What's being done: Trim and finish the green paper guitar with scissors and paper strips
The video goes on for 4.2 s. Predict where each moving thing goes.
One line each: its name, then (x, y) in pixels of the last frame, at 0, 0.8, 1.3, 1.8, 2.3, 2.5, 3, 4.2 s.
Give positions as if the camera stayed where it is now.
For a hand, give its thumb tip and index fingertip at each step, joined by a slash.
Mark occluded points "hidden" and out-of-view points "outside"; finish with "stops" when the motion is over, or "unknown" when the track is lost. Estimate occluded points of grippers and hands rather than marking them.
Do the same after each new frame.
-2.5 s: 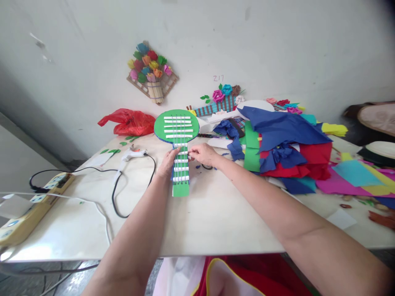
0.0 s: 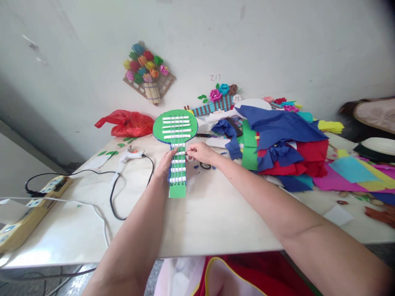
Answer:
green paper guitar: (177, 144) (177, 144) (178, 144) (173, 143) (179, 144) (183, 144) (198, 133) (203, 137)
left hand: (178, 149)/(184, 152) (175, 148)/(184, 151) (176, 149)/(183, 154) (173, 147)/(179, 150) (178, 149)/(186, 151) (181, 151)/(189, 156) (167, 144)/(190, 152) (163, 145)/(174, 145)
right hand: (188, 153)/(188, 158) (182, 150)/(186, 157) (181, 151)/(186, 157) (182, 157)/(183, 157) (192, 140)/(188, 149) (189, 144)/(191, 152) (203, 131)/(204, 140) (202, 162)/(199, 156)

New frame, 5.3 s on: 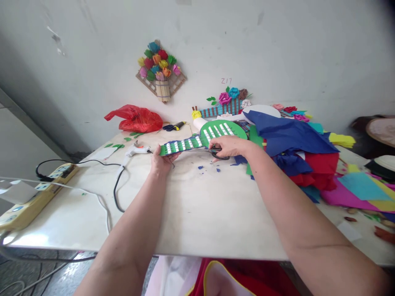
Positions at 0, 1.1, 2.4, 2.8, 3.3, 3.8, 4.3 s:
green paper guitar: (205, 141) (202, 144) (202, 144) (201, 145) (200, 145) (200, 146) (199, 148)
black-handled scissors: (211, 150) (204, 150) (197, 157) (198, 155) stops
right hand: (215, 161)/(211, 151) (209, 157)/(206, 150) (197, 168)/(199, 161) (201, 163)/(200, 153) (206, 157)/(205, 151) stops

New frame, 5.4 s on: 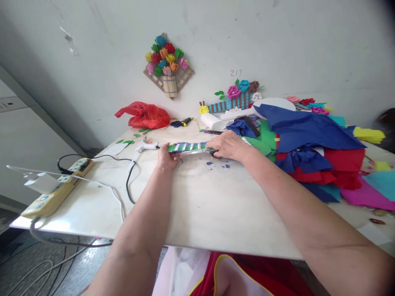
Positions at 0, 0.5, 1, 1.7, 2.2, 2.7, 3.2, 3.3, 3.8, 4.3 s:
black-handled scissors: (208, 150) (208, 149) (207, 151) (205, 145) (204, 140) (197, 141) (197, 141) (197, 141) (199, 138) (200, 136)
left hand: (170, 144)/(177, 143) (171, 143)/(179, 143) (171, 143)/(177, 142) (171, 141)/(179, 138) (160, 138)/(175, 137) (188, 145)/(187, 145) (188, 146)/(188, 145) (188, 146)/(188, 145) (187, 147)/(186, 142) (186, 147)/(184, 143)
right hand: (214, 152)/(212, 149) (211, 153)/(209, 147) (212, 154)/(210, 150) (207, 157)/(208, 142) (205, 148)/(204, 138) (200, 147)/(200, 137) (199, 147)/(200, 137) (199, 147)/(200, 138) (199, 146)/(202, 135) (201, 146)/(205, 137)

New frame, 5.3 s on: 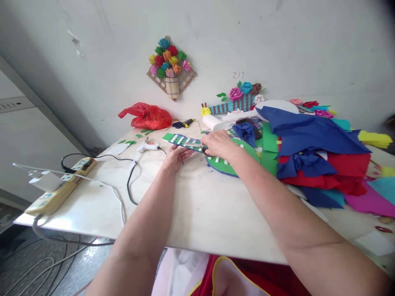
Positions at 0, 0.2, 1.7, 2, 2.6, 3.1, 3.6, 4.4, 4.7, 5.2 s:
green paper guitar: (209, 152) (208, 152) (208, 152) (208, 152) (207, 150) (204, 145) (202, 142) (202, 139) (201, 138) (203, 136)
black-handled scissors: (198, 149) (198, 149) (209, 147) (208, 151) (206, 153) (202, 146) (191, 138) (194, 140) (195, 138) (200, 138)
left hand: (186, 149)/(185, 145) (182, 143)/(186, 145) (181, 148)/(183, 145) (180, 148)/(180, 144) (178, 148)/(179, 137) (176, 146)/(173, 144) (173, 146)/(171, 145) (182, 144)/(178, 137) (184, 143)/(180, 135) (170, 140)/(178, 139)
right hand: (205, 151)/(204, 146) (205, 150)/(204, 146) (213, 154)/(212, 145) (213, 158)/(212, 150) (212, 160)/(211, 152) (209, 153)/(208, 144) (192, 145)/(196, 137) (190, 148)/(195, 136) (192, 149)/(194, 138) (198, 148)/(198, 137)

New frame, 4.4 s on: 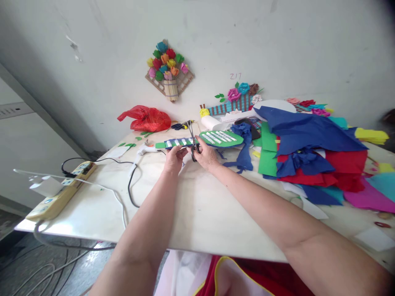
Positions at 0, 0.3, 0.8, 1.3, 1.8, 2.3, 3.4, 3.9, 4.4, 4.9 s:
green paper guitar: (201, 141) (201, 139) (202, 137) (185, 144) (168, 132) (160, 135) (155, 140) stops
black-handled scissors: (194, 141) (194, 140) (199, 139) (184, 150) (193, 142) (206, 148) (214, 146) (208, 148) stops
left hand: (181, 145)/(177, 138) (184, 145)/(180, 137) (170, 142)/(178, 141) (179, 149)/(185, 147) (176, 143)/(180, 141) (171, 141)/(173, 136) (165, 142)/(167, 136) stops
right hand: (190, 149)/(194, 137) (192, 150)/(194, 139) (198, 149)/(198, 138) (191, 161)/(185, 147) (192, 153)/(193, 144) (208, 157)/(207, 151) (219, 154)/(214, 148) (211, 156)/(207, 151) (209, 153)/(209, 152) (206, 154)/(210, 153)

